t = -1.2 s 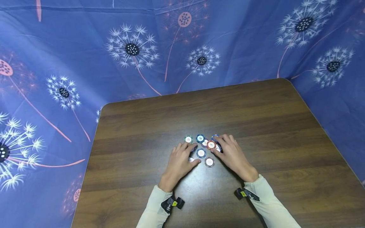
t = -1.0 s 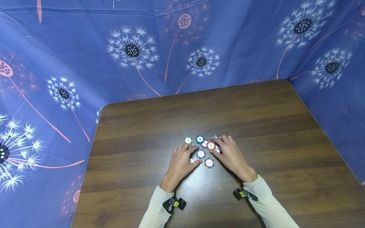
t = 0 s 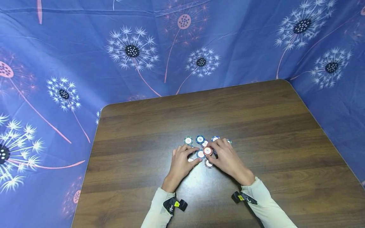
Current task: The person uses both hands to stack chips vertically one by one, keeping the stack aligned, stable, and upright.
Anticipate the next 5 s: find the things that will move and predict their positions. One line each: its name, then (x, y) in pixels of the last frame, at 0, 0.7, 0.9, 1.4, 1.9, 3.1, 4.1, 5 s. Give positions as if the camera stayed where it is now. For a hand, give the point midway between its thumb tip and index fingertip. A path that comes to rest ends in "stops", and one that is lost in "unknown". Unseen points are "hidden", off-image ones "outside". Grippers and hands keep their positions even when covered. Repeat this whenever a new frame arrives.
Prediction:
red poker chip: (208, 151) (201, 154) (201, 154) (201, 154) (201, 154) (201, 154) hidden hidden
white poker chip: (217, 149) (217, 149) (217, 149) (217, 149) (217, 149) (212, 151) (200, 153) (200, 154)
right hand: (211, 152) (205, 154) (205, 154) (216, 149) (222, 152) (216, 152) (205, 154) (214, 161)

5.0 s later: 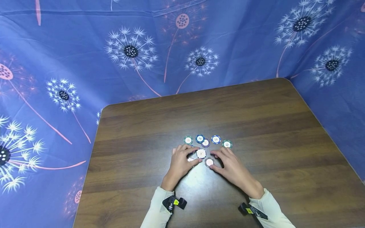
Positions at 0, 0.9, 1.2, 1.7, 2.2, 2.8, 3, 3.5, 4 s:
brown poker chip: (209, 163) (209, 163) (208, 160) (202, 154) stops
right hand: (214, 161) (213, 164) (212, 161) (205, 155) (203, 154) (212, 150) (220, 146) (230, 145) (231, 145)

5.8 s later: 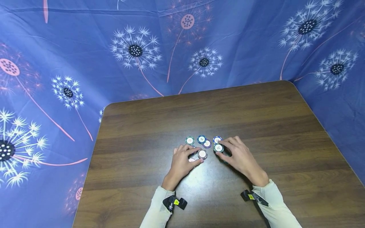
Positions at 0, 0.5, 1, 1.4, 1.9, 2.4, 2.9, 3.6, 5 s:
green poker chip: (218, 148) (206, 152) (202, 154) (202, 154) (202, 154) (202, 154) (202, 154) (202, 154) hidden
green poker chip: (229, 158) (229, 158) (229, 158) (229, 158) (229, 158) (229, 158) (229, 158) (224, 157) (202, 154)
right hand: (222, 149) (209, 153) (204, 154) (207, 153) (228, 153) (233, 159) (232, 160) (227, 158) (205, 155)

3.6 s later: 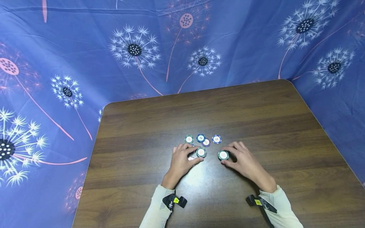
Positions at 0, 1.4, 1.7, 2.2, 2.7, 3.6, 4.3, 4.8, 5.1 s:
green poker chip: (223, 155) (201, 152) (201, 152) (201, 152) (201, 152) (201, 152) (201, 152) hidden hidden
dark blue poker chip: (216, 139) (216, 139) (216, 139) (216, 139) (216, 140) (218, 142) (207, 149) (202, 152) (201, 152)
right hand: (226, 157) (204, 153) (208, 152) (221, 142) (220, 141) (221, 141) (210, 150) (204, 153) (203, 153)

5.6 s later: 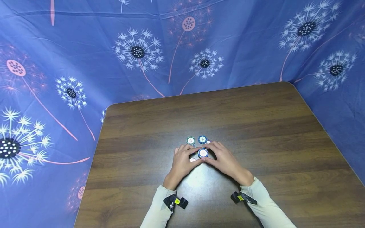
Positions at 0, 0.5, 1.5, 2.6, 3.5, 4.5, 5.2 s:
teal blue poker chip: (202, 139) (202, 139) (203, 139) (205, 149) (203, 153) stops
right hand: (206, 153) (213, 143) (207, 141) (208, 150) (205, 154) (213, 143) (214, 145)

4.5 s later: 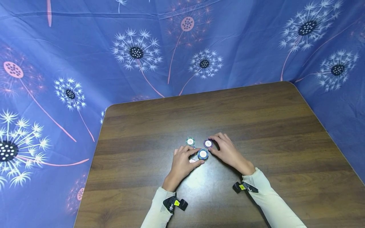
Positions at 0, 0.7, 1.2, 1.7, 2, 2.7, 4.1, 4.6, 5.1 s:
purple poker chip: (208, 144) (210, 145) (212, 146) (206, 151) (204, 153) stops
left hand: (206, 156) (206, 156) (206, 156) (205, 157) (205, 156) (205, 156) (203, 156) (194, 146) (193, 143)
right hand: (212, 144) (213, 146) (215, 147) (210, 152) (207, 155) (206, 156) stops

